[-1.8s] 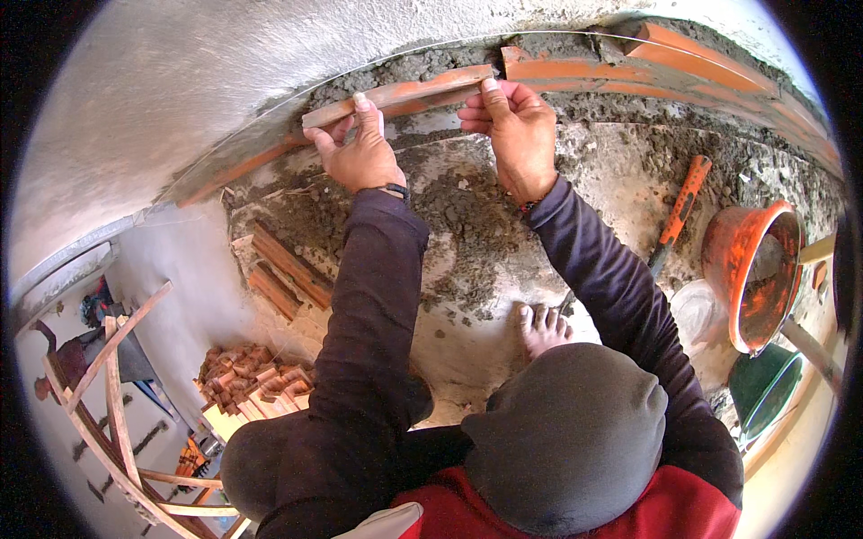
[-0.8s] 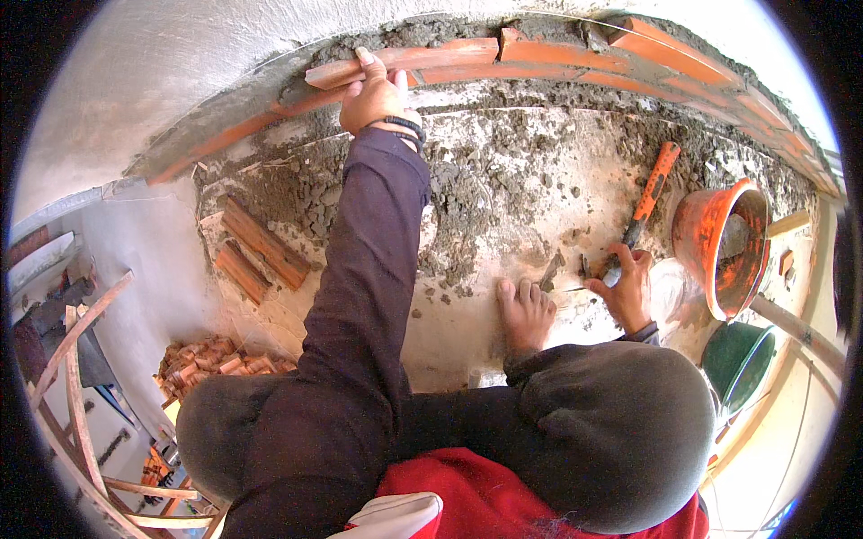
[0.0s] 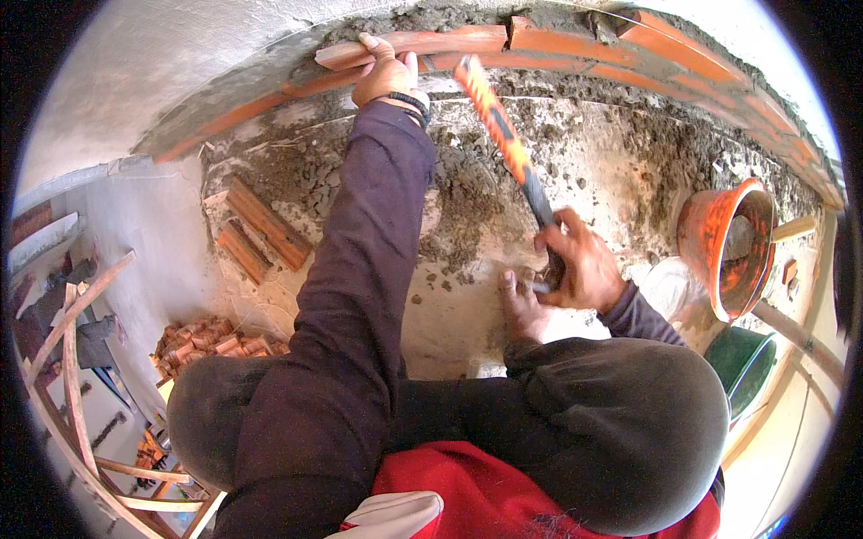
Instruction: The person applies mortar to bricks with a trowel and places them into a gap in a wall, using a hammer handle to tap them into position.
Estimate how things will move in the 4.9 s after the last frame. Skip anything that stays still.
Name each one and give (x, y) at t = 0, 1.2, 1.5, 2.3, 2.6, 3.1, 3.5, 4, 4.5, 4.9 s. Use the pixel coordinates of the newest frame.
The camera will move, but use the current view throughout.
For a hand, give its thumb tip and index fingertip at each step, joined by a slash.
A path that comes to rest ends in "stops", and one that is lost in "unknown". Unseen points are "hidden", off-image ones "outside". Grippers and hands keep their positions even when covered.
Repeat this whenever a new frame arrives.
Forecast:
orange-handled hammer: (520, 172) (506, 155) (487, 168) (467, 153) (478, 153) (516, 159) (531, 174) stops
left hand: (355, 31)/(383, 49) (350, 36)/(370, 51) (345, 40)/(362, 63) (335, 42)/(343, 56) (334, 43)/(337, 55) (337, 43)/(339, 55) (365, 29)/(398, 46) (372, 27)/(392, 45) (372, 30)/(393, 50) (379, 34)/(395, 42)
right hand: (542, 294)/(545, 248) (531, 285)/(528, 238) (527, 291)/(518, 243) (514, 282)/(502, 229) (520, 282)/(511, 232) (538, 282)/(539, 236) (540, 290)/(544, 246) (536, 286)/(539, 243) stops

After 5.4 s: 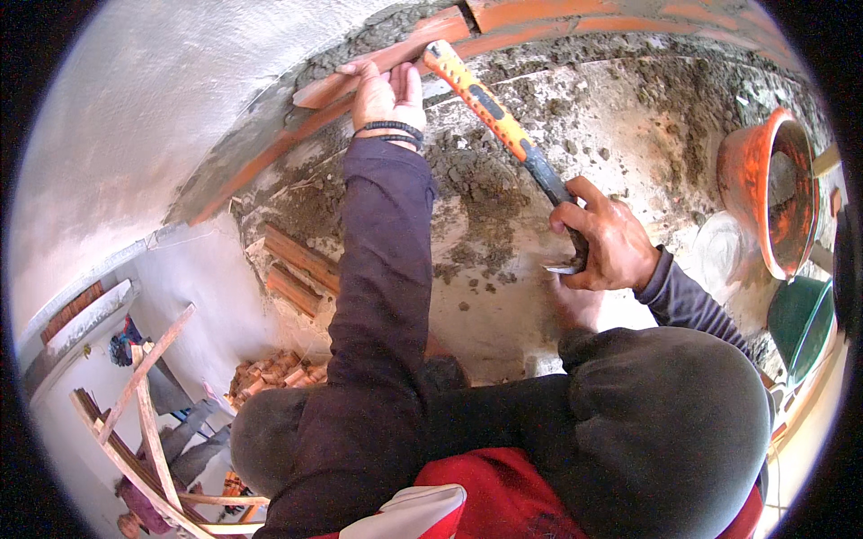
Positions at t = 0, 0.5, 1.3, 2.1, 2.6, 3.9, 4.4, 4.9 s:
orange-handled hammer: (526, 151) (517, 147) (495, 152) (516, 165) (576, 176) stops
wooden-handled trowel: (816, 168) (816, 168) (816, 168) (816, 168) (816, 168) hidden (385, 130) (439, 60)
left hand: (343, 53)/(386, 66) (356, 52)/(395, 66) (311, 87)/(352, 80) (306, 85)/(347, 82) (336, 107)/(354, 95) (255, 388)/(338, 395) (245, 402)/(323, 424) (245, 399)/(319, 421)
right hand: (571, 276)/(561, 227) (576, 273)/(563, 224) (560, 276)/(546, 227) (592, 272)/(575, 231) (644, 259)/(628, 232) unknown

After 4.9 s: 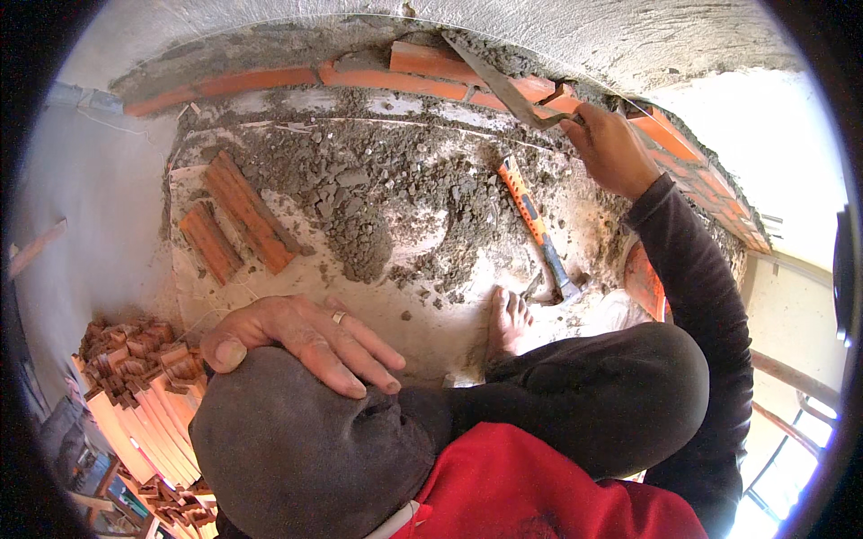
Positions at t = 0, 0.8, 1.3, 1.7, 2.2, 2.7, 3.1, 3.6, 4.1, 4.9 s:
wooden-handled trowel: (519, 105) (594, 159) (703, 316) (618, 236) (492, 114) (575, 150) (600, 147) (604, 153) (598, 170) (585, 127)
left hand: (195, 359)/(351, 403) (215, 348)/(354, 382) (202, 316)/(361, 333) (212, 347)/(361, 356) (201, 388)/(348, 397) (198, 374)/(350, 384) (212, 374)/(369, 380) (212, 367)/(375, 377) (291, 319)/(373, 304) (370, 312)/(357, 302)
right hand: (564, 122)/(578, 129) (642, 205)/(653, 196) (707, 354)/(696, 361) (640, 254)/(633, 260) (537, 140)/(542, 165) (610, 175)/(609, 201) (631, 173)/(629, 195) (624, 177)/(621, 201) (625, 203)/(626, 209) (617, 164)/(628, 164)

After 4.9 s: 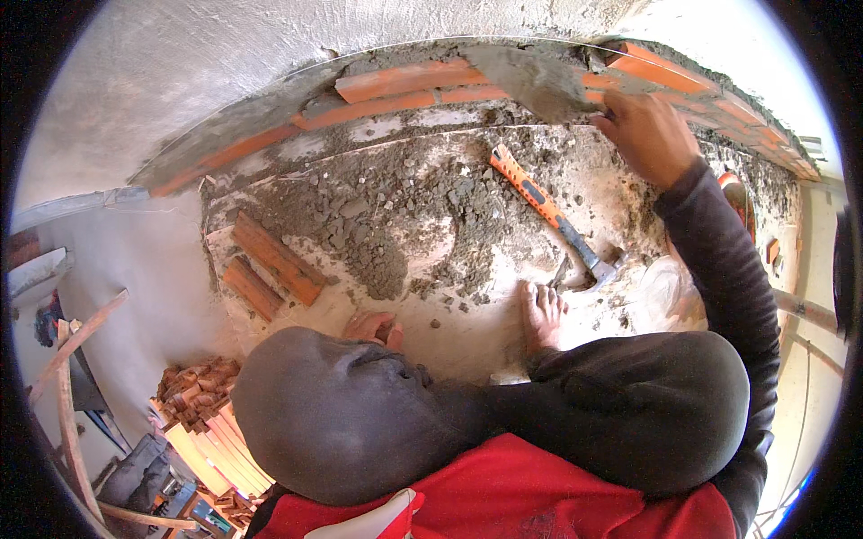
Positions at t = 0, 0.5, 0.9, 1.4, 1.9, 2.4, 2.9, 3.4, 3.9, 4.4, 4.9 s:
wooden-handled trowel: (553, 94) (420, 138) (467, 125) (532, 133) (773, 292) (512, 201) (415, 252) (414, 237) (435, 227) (458, 224) (466, 224)
left hand: (400, 327)/(389, 319) (389, 327)/(382, 317) (391, 327)/(380, 317) (346, 267)/(345, 265) (329, 84)/(344, 111) (342, 75)/(346, 90) (338, 80)/(341, 95) (337, 85)/(344, 97) (330, 79)/(339, 94) (333, 78)/(342, 91) (357, 81)/(375, 102)
right hand: (604, 124)/(619, 120) (463, 140)/(475, 134) (511, 130)/(515, 122) (577, 149)/(586, 142) (733, 321)/(734, 313) (589, 210)/(580, 194) (432, 197)/(417, 207) (431, 182)/(413, 196) (442, 180)/(433, 188) (464, 176)/(460, 182) (469, 177)/(468, 179)

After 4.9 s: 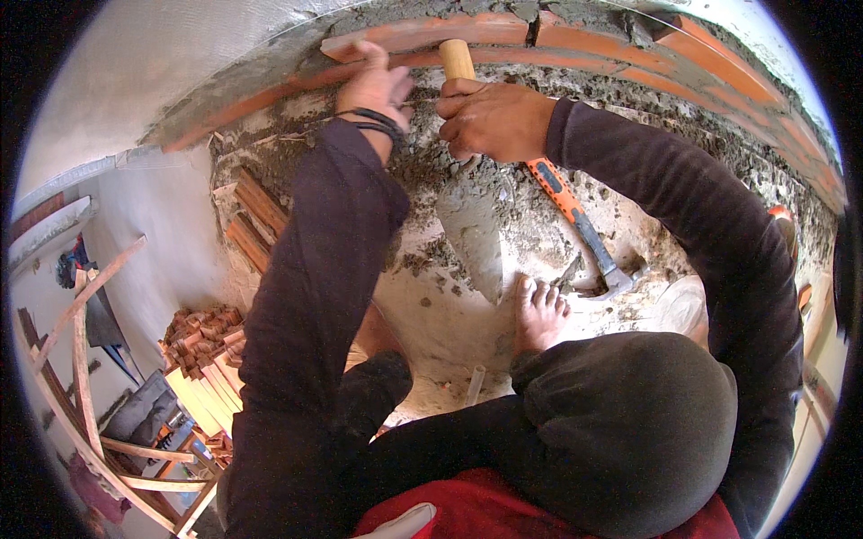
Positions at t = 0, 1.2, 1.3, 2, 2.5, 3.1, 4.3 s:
long orange brick: (425, 32) (426, 29) (426, 29) (428, 28) (428, 30) (430, 29) (393, 41)
wooden-handled trowel: (468, 202) (468, 203) (466, 203) (458, 204) (458, 206) (455, 206) (487, 65)
left hand: (355, 37)/(384, 57) (384, 23)/(422, 37) (384, 23)/(423, 37) (385, 20)/(426, 40) (366, 27)/(407, 46) (367, 25)/(407, 45) (297, 28)/(346, 28)
right hand: (477, 149)/(477, 151) (478, 147)/(476, 150) (478, 147)/(476, 150) (474, 147)/(469, 151) (465, 149)/(464, 151) (480, 152)/(474, 150) (524, 124)/(530, 107)

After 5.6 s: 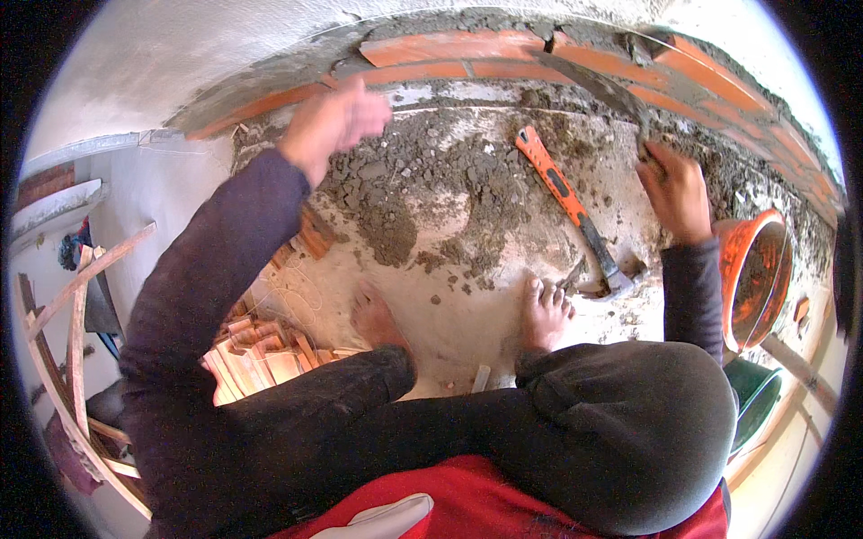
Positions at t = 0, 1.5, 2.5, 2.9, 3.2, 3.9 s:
wooden-handled trowel: (618, 98) (691, 333) (811, 360) (768, 316) (763, 274) (398, 88)
orange mortar bucket: (748, 278) (748, 278) (729, 289) (727, 282) (699, 307) (692, 319)
left hand: (357, 79)/(383, 107) (245, 285)/(306, 298) (744, 226)/(676, 203) (727, 266)/(707, 249) (678, 318)/(654, 296) (674, 384)/(663, 366)
right hand: (643, 167)/(648, 144) (656, 395)/(663, 396) (782, 393)/(774, 366) (739, 357)/(734, 345) (748, 356)/(755, 336) (430, 96)/(467, 108)

